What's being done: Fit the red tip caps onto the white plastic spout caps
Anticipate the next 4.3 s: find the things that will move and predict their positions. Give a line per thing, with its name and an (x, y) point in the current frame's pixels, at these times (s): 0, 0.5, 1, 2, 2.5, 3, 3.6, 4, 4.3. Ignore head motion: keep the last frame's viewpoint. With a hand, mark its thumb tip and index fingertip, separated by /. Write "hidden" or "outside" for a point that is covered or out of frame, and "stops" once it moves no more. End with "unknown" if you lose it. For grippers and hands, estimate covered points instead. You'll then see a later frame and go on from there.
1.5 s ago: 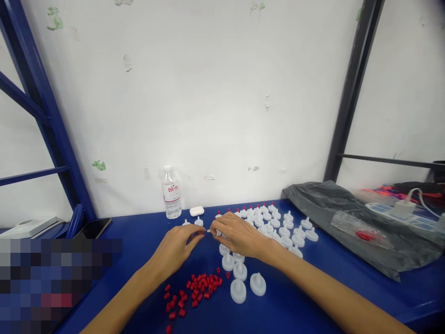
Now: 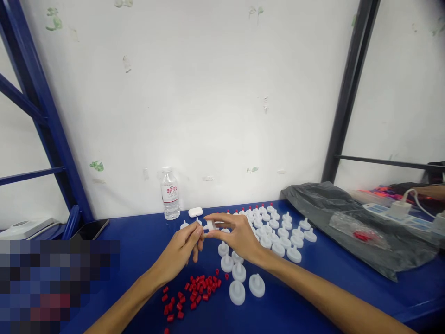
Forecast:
white plastic spout cap: (209, 225) (207, 231) (203, 239) (209, 232) stops
white plastic spout cap: (197, 222) (197, 222) (197, 222) (197, 222) (202, 234) (202, 237) (207, 233) (207, 235) (203, 228)
red tip cap: hidden hidden hidden hidden (214, 270) (210, 245) (215, 227) (212, 228) (209, 227)
left hand: (204, 228)/(205, 243) (203, 228)/(202, 244) (199, 237)/(196, 244) (190, 237)/(203, 223) (202, 233)/(206, 228) (205, 240)/(206, 234) (211, 237)/(212, 226) (211, 240)/(212, 230) (209, 232)/(207, 220)
right hand: (206, 235)/(204, 220) (202, 241)/(201, 225) (215, 221)/(210, 222) (212, 235)/(208, 238) (216, 274)/(217, 270) (212, 248)/(209, 251) (213, 227)/(213, 226) (210, 228)/(211, 228) (209, 227)/(211, 227)

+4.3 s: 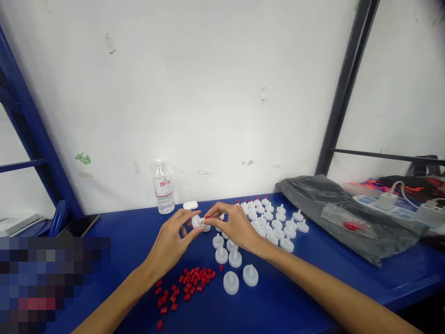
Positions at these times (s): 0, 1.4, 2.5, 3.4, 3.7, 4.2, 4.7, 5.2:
white plastic spout cap: (197, 222) (202, 239) (194, 236) (193, 230) stops
white plastic spout cap: (218, 241) (218, 241) (214, 241) (206, 237) (200, 239) (200, 242) (206, 234) (206, 226)
red tip cap: (203, 220) (201, 233) hidden (193, 224) stops
red tip cap: (220, 267) (220, 267) (220, 267) (221, 267) (209, 237) (199, 232) (201, 228) (198, 229)
left hand: (203, 226)/(201, 213) (206, 242)/(207, 233) (198, 238)/(202, 243) (221, 269)/(225, 271) (206, 239)/(210, 239) (198, 234)/(205, 235) (204, 230)/(204, 232) (201, 231)/(201, 228)
right hand: (203, 220)/(205, 220) (219, 203)/(225, 218) (212, 241)/(212, 239) (213, 236)/(210, 232) (210, 236)/(206, 234) (206, 249)/(203, 238) (203, 248)/(204, 232) (207, 234)/(202, 219)

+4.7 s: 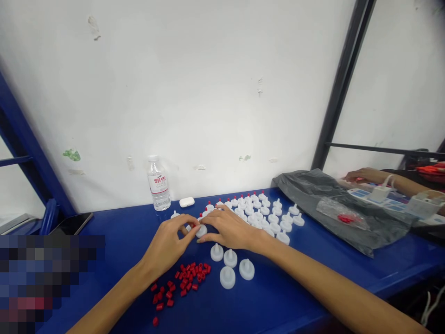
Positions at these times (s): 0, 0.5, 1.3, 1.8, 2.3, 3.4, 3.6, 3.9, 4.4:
left hand: (200, 226)/(200, 228) (197, 228)/(197, 225) (195, 225)/(197, 222) (195, 224)/(188, 245) (194, 227)/(188, 247) (188, 229)/(188, 228) (179, 219)/(180, 222) (172, 219)/(168, 218) (170, 222)/(170, 218)
right hand: (199, 244)/(200, 228) (203, 230)/(197, 216) (203, 230)/(197, 215) (199, 235)/(196, 221) (196, 241)/(194, 230) (205, 217)/(212, 226) (207, 213)/(214, 222) (212, 212)/(215, 214) (215, 224)/(224, 224)

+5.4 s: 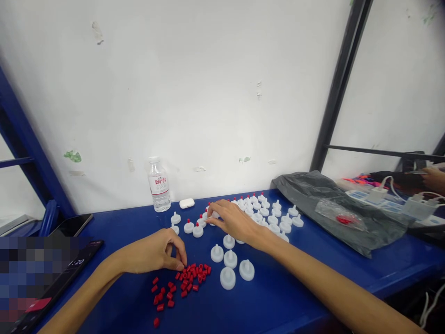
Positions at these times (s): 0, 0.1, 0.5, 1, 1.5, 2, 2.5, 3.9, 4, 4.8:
white plastic spout cap: (208, 217) (208, 217) (210, 225) (210, 227) (207, 221) (203, 222) (200, 229) (208, 233) stops
white plastic spout cap: (175, 228) (175, 228) hidden hidden hidden hidden hidden (184, 228) (197, 227) (202, 224)
red tip cap: (185, 268) (185, 266) (191, 228) (201, 230) (198, 222) (195, 224) hidden hidden hidden hidden
left hand: (187, 268)/(187, 270) (189, 265)/(187, 269) (195, 227)/(194, 231) (203, 230)/(203, 233) (199, 223)/(199, 223) (192, 223)/(193, 237) (194, 228)/(190, 245) (186, 220)/(183, 225) (193, 222)/(189, 226) (200, 264)/(199, 267)
right hand: (207, 222)/(209, 218) (205, 225)/(208, 220) (198, 239)/(207, 223) (196, 242)/(210, 229) (200, 236)/(202, 221) (199, 233)/(199, 218) (199, 240)/(197, 225) (203, 228)/(202, 220) (199, 235)/(197, 219) (202, 232)/(198, 218)

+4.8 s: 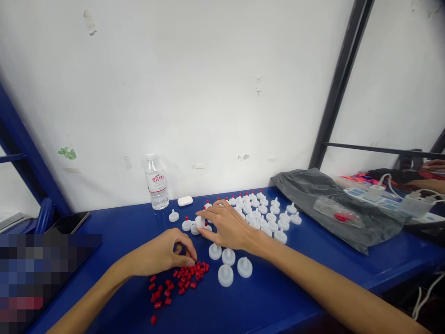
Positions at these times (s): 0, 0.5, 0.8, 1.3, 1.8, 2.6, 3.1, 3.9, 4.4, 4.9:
white plastic spout cap: (200, 222) (199, 222) (199, 223) (201, 219) (198, 221) (197, 223) (196, 224) (182, 237) stops
white plastic spout cap: (215, 250) (215, 250) (215, 250) (215, 250) (215, 250) (215, 250) (215, 250) (215, 250) (208, 247) (200, 231)
red tip cap: (195, 263) (195, 254) (196, 254) (192, 224) (192, 222) hidden hidden (182, 229) stops
left hand: (197, 261)/(196, 264) (198, 251)/(195, 255) (199, 251)/(196, 256) (195, 223)/(194, 228) (193, 222)/(193, 222) (191, 220)/(184, 241) (190, 219)/(185, 242) (174, 211)/(172, 220) (183, 222)/(179, 228) (195, 253)/(193, 260)
right hand: (199, 230)/(196, 215) (199, 231)/(195, 218) (199, 232)/(195, 219) (201, 225)/(197, 212) (199, 230)/(193, 215) (196, 232)/(190, 216) (195, 232)/(189, 216) (199, 232)/(212, 237) (206, 248)/(202, 245) (204, 229)/(201, 228)

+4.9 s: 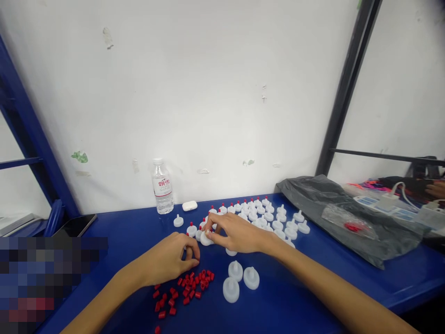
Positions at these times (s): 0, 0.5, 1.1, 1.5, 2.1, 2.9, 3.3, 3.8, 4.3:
white plastic spout cap: (207, 238) (208, 232) (210, 228) (209, 228) (205, 225) (201, 233) (201, 233) (210, 238) (210, 238)
red tip cap: (197, 262) (199, 232) (201, 232) (200, 231) (198, 224) hidden hidden (210, 230) (210, 230)
left hand: (201, 260)/(198, 268) (203, 232)/(200, 234) (203, 234)/(206, 231) (202, 233)/(205, 231) (196, 224)/(196, 242) (195, 226)/(194, 249) (194, 226)/(189, 252) (174, 214)/(177, 216) (166, 210)/(174, 208)
right hand: (210, 236)/(207, 235) (206, 237)/(204, 229) (206, 235)/(205, 223) (205, 236)/(202, 223) (202, 234)/(197, 217) (201, 243)/(194, 226) (194, 244)/(194, 225) (223, 210)/(220, 209) (219, 231)/(222, 228)

